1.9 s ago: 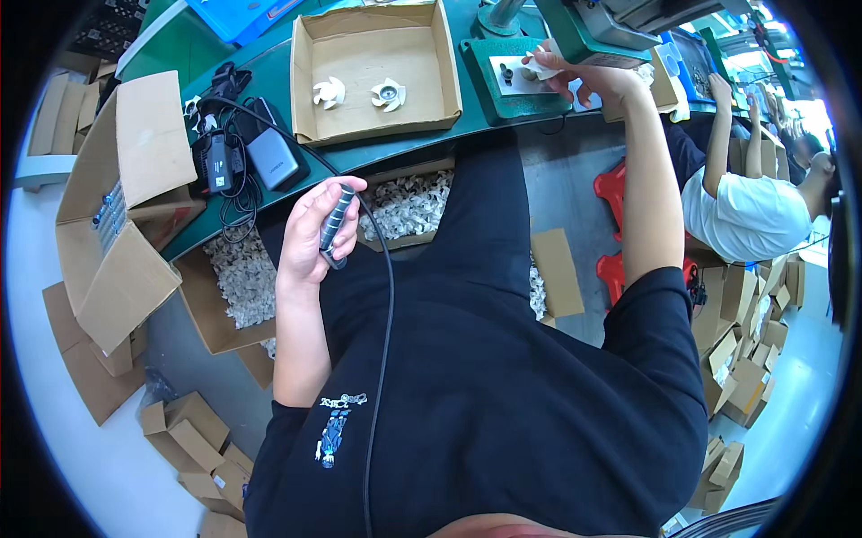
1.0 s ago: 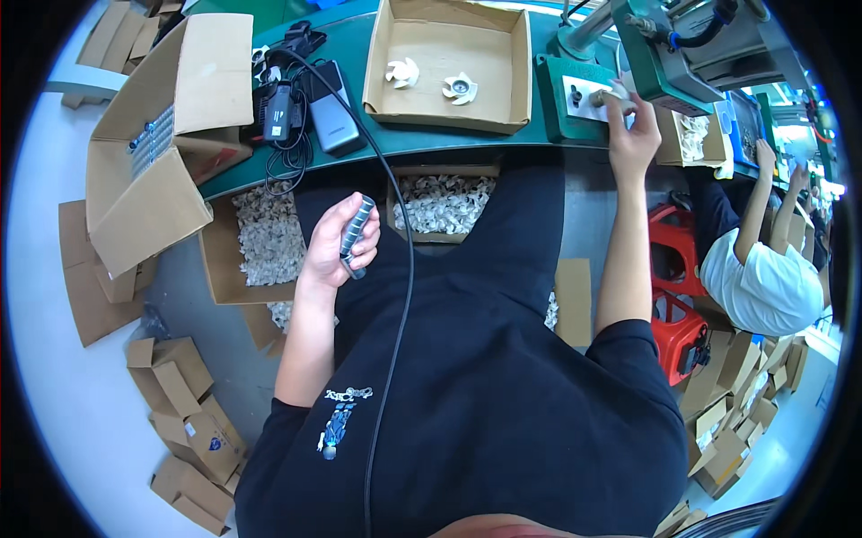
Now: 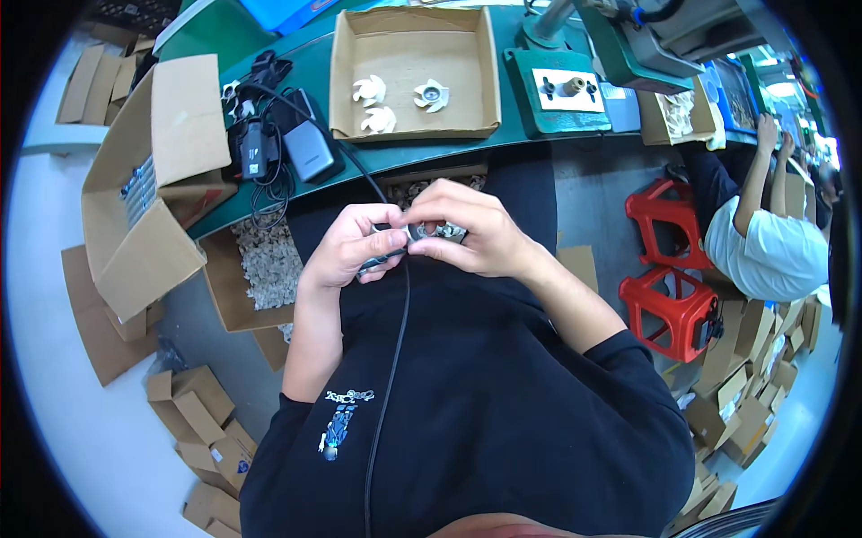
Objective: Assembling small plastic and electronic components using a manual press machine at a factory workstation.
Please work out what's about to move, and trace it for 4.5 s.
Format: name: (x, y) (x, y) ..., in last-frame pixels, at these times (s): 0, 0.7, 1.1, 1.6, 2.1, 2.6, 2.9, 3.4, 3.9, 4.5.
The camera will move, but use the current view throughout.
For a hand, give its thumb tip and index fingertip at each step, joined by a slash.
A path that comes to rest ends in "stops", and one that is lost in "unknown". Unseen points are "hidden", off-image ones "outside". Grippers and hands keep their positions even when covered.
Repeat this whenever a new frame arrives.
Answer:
stack of metal rings: (387, 247) (296, 248) (294, 229) (298, 227) (293, 236) (292, 238) (291, 241) (292, 238) (298, 236) (389, 258)
white plastic impeller: hidden hidden hidden (679, 119) (598, 75) (587, 81) (585, 82) (587, 82) (595, 67) (601, 69)
small metal ring: (418, 231) (582, 86) (580, 84) (580, 84) (580, 84) (580, 84) (580, 84) (580, 84) hidden hidden
left hand: (402, 237)/(404, 247) (301, 221)/(308, 235) (283, 203)/(296, 211) (287, 203)/(300, 210) (278, 210)/(293, 217) (274, 214)/(290, 223) (272, 215)/(289, 226) (273, 214)/(291, 226) (281, 207)/(300, 218) (381, 219)/(399, 235)
right hand: (416, 255)/(408, 222) (583, 90)/(585, 83) (691, 119)/(696, 111) (679, 119)/(690, 117) (600, 87)/(613, 77) (590, 94)/(595, 75) (587, 96)/(590, 76) (591, 102)/(587, 78) (611, 78)/(619, 50) (595, 77)/(604, 61)

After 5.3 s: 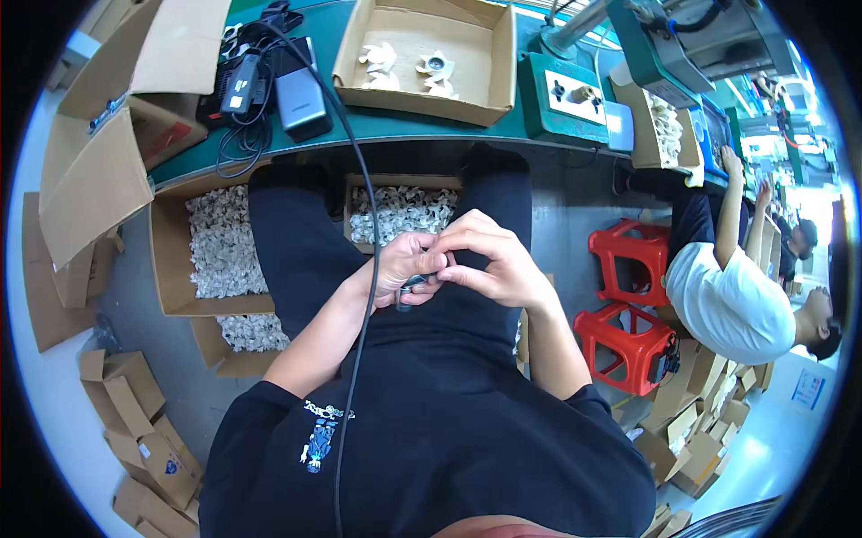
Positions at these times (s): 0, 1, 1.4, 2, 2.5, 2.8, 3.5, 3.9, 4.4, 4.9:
stack of metal rings: (409, 286) (408, 282) (410, 284) (397, 272) (399, 267) (400, 265) (402, 265) (399, 261) stops
small metal ring: (434, 273) (572, 103) (580, 91) (583, 88) (583, 88) (583, 88) hidden hidden hidden hidden
left hand: (438, 254)/(442, 271) (414, 239)/(434, 266) (421, 243)/(437, 267) (411, 236)/(423, 255) (411, 234)/(423, 251) (417, 233)/(426, 250) (417, 233)/(426, 249) (418, 230)/(426, 247) stops
right hand: (445, 276)/(437, 249) (561, 113)/(567, 105) (582, 90)/(590, 86) (643, 85)/(649, 73) (645, 99)/(647, 91) (585, 95)/(595, 88) (589, 110)/(590, 85) (586, 111)/(590, 83) (604, 107)/(599, 85) (604, 82)/(604, 77)

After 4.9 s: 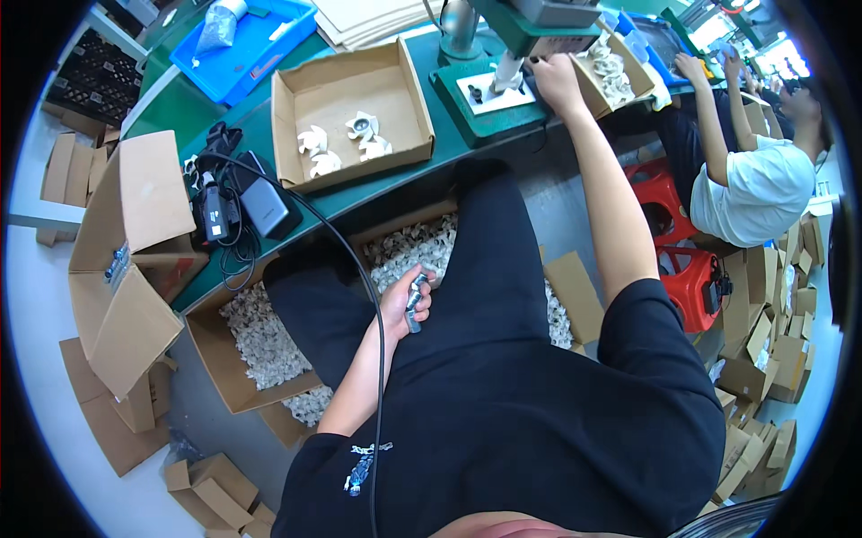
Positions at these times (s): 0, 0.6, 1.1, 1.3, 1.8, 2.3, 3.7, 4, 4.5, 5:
white plastic impeller: (506, 75) (496, 91) (381, 142) stops
small metal ring: hidden hidden (408, 279) (405, 249) (497, 84) (500, 84) (500, 84) (500, 84) hidden hidden
left hand: (417, 268)/(430, 279) (393, 268)/(429, 270) (384, 265)/(426, 259) (386, 260)/(426, 258) (414, 273)/(436, 282) (404, 267)/(425, 273) stops
right hand: (526, 60)/(526, 55) (497, 96)/(513, 70) (419, 286)/(402, 268) (421, 255)/(412, 236) (497, 87)/(503, 77) (585, 32)/(583, 22) (507, 61)/(507, 71) (503, 67)/(505, 78) (497, 67)/(507, 86) (530, 49)/(523, 50)

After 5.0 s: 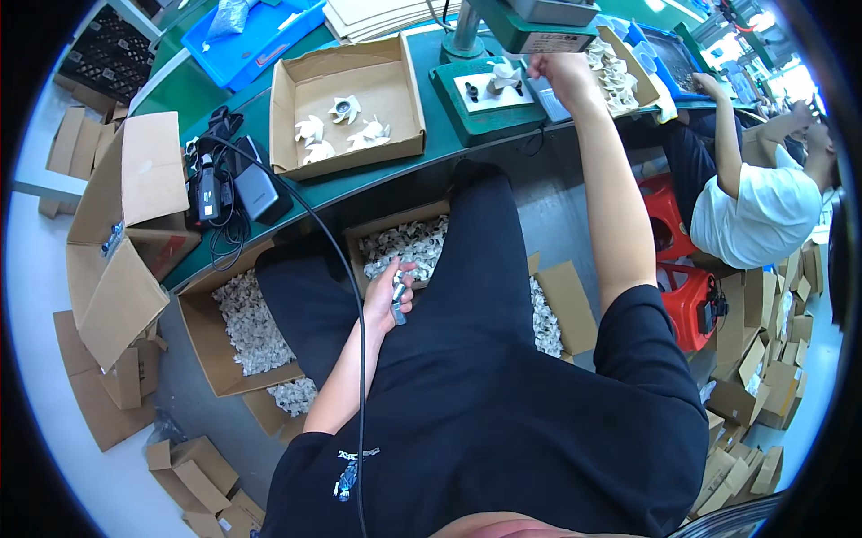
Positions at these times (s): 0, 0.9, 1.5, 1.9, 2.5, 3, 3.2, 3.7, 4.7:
white plastic impeller: (505, 73) (440, 96) (391, 97) stops
white plastic impeller: hidden hidden hidden hidden hidden hidden hidden (582, 81) (518, 89)
small metal ring: hidden hidden (417, 274) (495, 105) (513, 84) (514, 84) (514, 84) (514, 84) hidden
right hand: (533, 46)/(526, 47) (442, 119)/(451, 79) (414, 281)/(408, 265) (482, 120)/(491, 104) (506, 89)/(513, 81) (602, 75)/(603, 65) (591, 94)/(589, 84) (571, 60)/(562, 50) (510, 70)/(509, 74)

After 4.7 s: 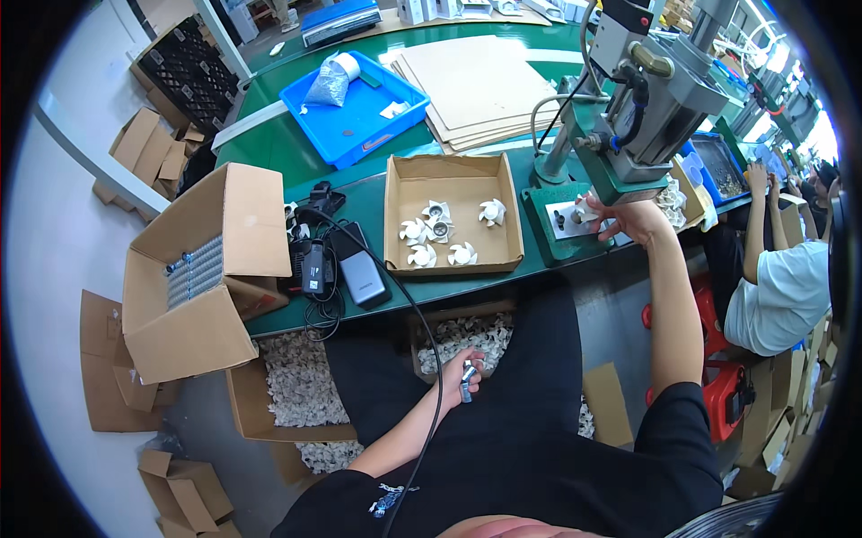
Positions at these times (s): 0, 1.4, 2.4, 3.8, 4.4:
white plastic impeller: (586, 208) (576, 201) (443, 186) stops
small metal ring: hidden hidden (464, 378) (584, 213) (581, 213)
right hand: (587, 199)/(584, 200) (576, 217)/(588, 206) (468, 385)/(469, 371) (567, 217)/(575, 204) (640, 197)/(643, 189)

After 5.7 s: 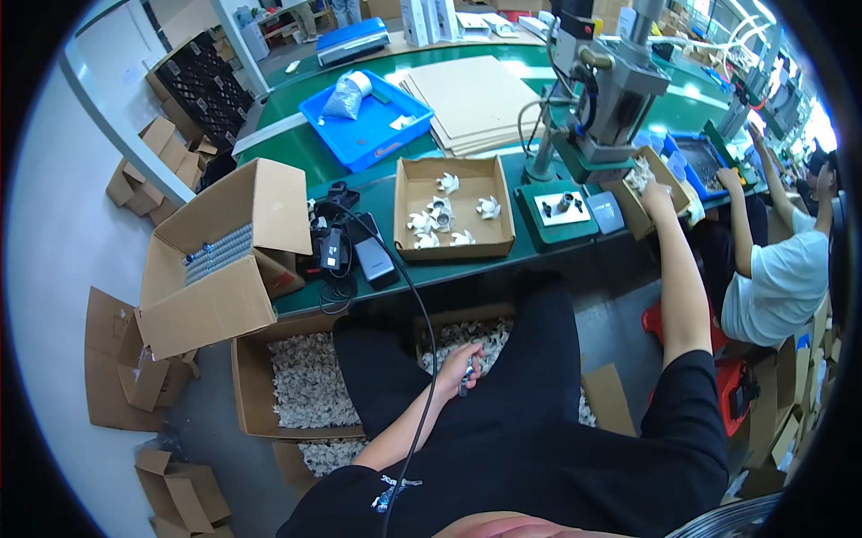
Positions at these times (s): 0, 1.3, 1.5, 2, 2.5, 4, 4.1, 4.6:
stack of metal rings: hidden (463, 379) (463, 380) (462, 379) (468, 377) (462, 374) (462, 371) (452, 363)
white plastic impeller: hidden hidden hidden (619, 190) (570, 201) (564, 202) (561, 194) (457, 224)
right hand: (644, 191)/(649, 188) (620, 185)/(623, 179) (623, 178)/(623, 173) (612, 166)/(603, 166) (567, 195)/(575, 203) (557, 206)/(568, 191) (551, 205)/(564, 189) (461, 319)/(465, 310)

